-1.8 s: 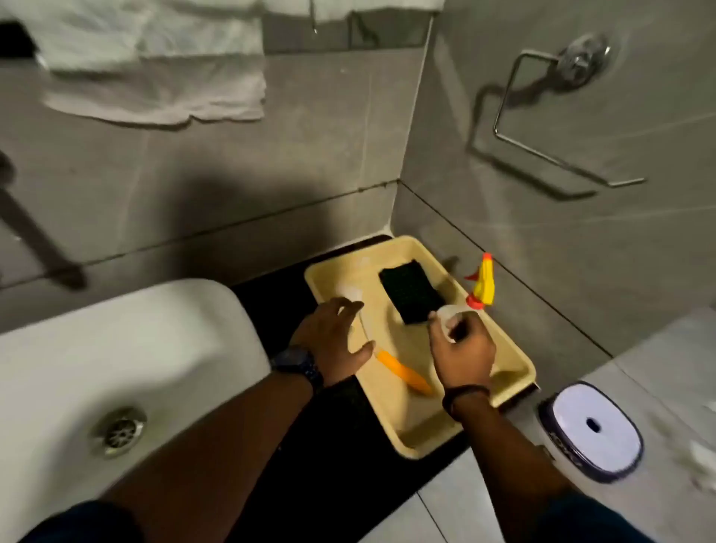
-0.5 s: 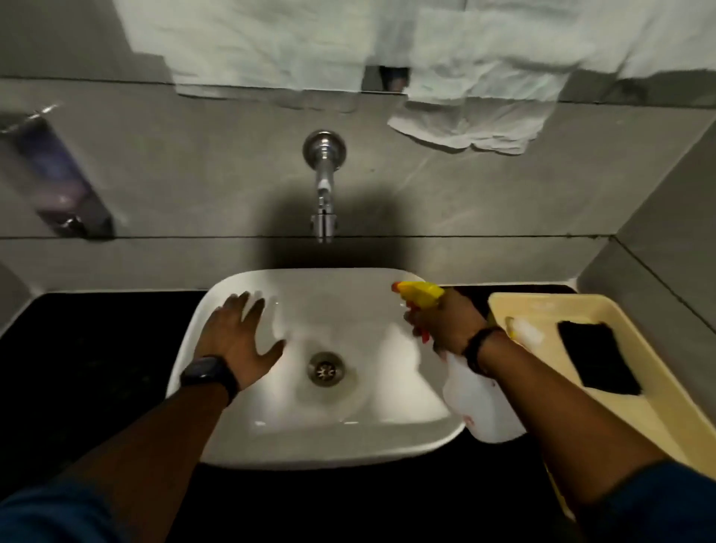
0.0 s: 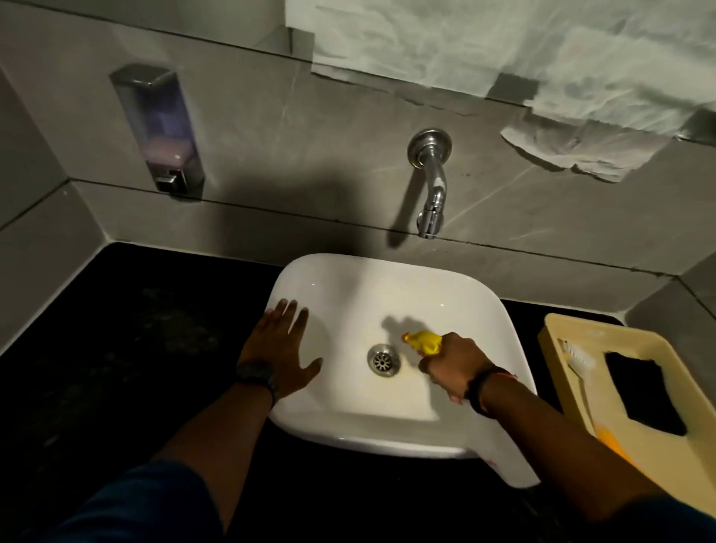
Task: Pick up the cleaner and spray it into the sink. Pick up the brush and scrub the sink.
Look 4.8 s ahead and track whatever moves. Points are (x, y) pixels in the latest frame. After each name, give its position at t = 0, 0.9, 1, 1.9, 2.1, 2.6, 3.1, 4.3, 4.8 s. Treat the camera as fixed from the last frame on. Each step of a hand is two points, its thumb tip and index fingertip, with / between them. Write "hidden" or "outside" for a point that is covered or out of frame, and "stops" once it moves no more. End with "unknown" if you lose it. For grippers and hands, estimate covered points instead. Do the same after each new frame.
spray bottle with yellow and red trigger: (475, 414) (488, 409) (513, 400) outside stops
white scrub brush with orange handle: (588, 405) (588, 405) (588, 405) (588, 405) (588, 405) (646, 413) (627, 328) (441, 400) (358, 392)
left hand: (322, 354)/(302, 302) (321, 357)/(307, 308) (323, 359)/(308, 313) (615, 437)/(596, 381) (615, 435)/(595, 381) (626, 423)/(601, 371) (446, 340)/(427, 296) (323, 345)/(299, 300) (321, 342)/(298, 299)
right hand: (431, 362)/(427, 368) (447, 357)/(448, 363) (475, 342)/(474, 349) outside outside (607, 453)/(616, 436) (571, 343)/(583, 377) (442, 396)/(483, 425) (382, 385)/(421, 404)

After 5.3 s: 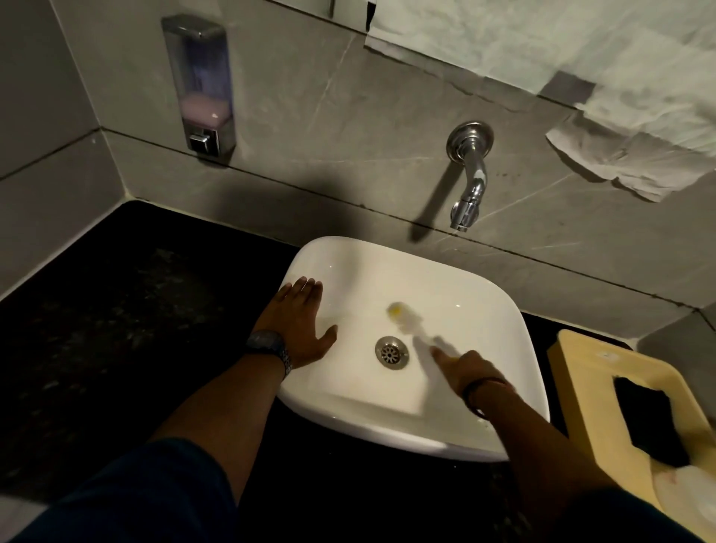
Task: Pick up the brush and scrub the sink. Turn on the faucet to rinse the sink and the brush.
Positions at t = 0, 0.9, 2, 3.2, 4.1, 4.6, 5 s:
white scrub brush with orange handle: (423, 336) (473, 355) (425, 377) (510, 284) (505, 286) (508, 291) (500, 307)
left hand: (335, 322)/(318, 277) (335, 325)/(320, 280) (399, 249)/(394, 247) (481, 207)/(472, 202) (475, 207)/(485, 155) stops
right hand: (438, 348)/(462, 366) (478, 362)/(502, 388) (449, 369)/(499, 399) (532, 288)/(567, 329) (526, 299)/(552, 322) (530, 305)/(567, 324) (522, 321)/(568, 336)

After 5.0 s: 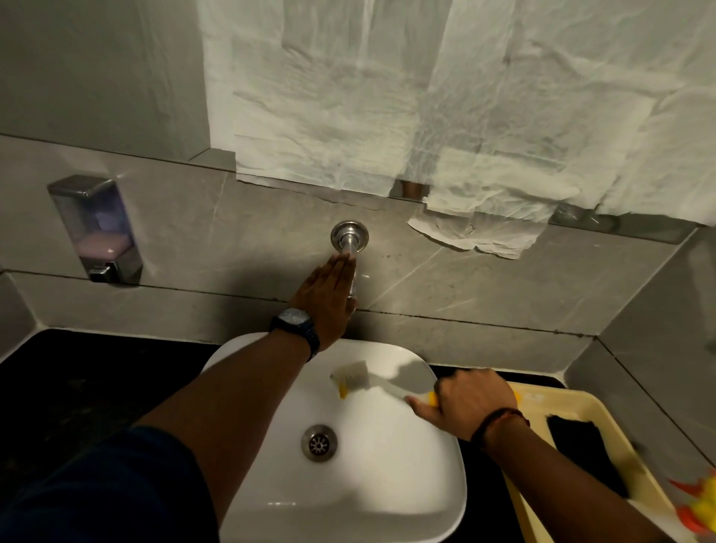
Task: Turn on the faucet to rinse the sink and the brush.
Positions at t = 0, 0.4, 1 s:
white scrub brush with orange handle: (387, 386) (486, 365) (541, 464)
left hand: (353, 296)/(350, 254) (411, 346)/(407, 302) (542, 488)/(534, 444)
right hand: (408, 397)/(454, 402) (503, 404)/(523, 434) (554, 499)/(567, 496)

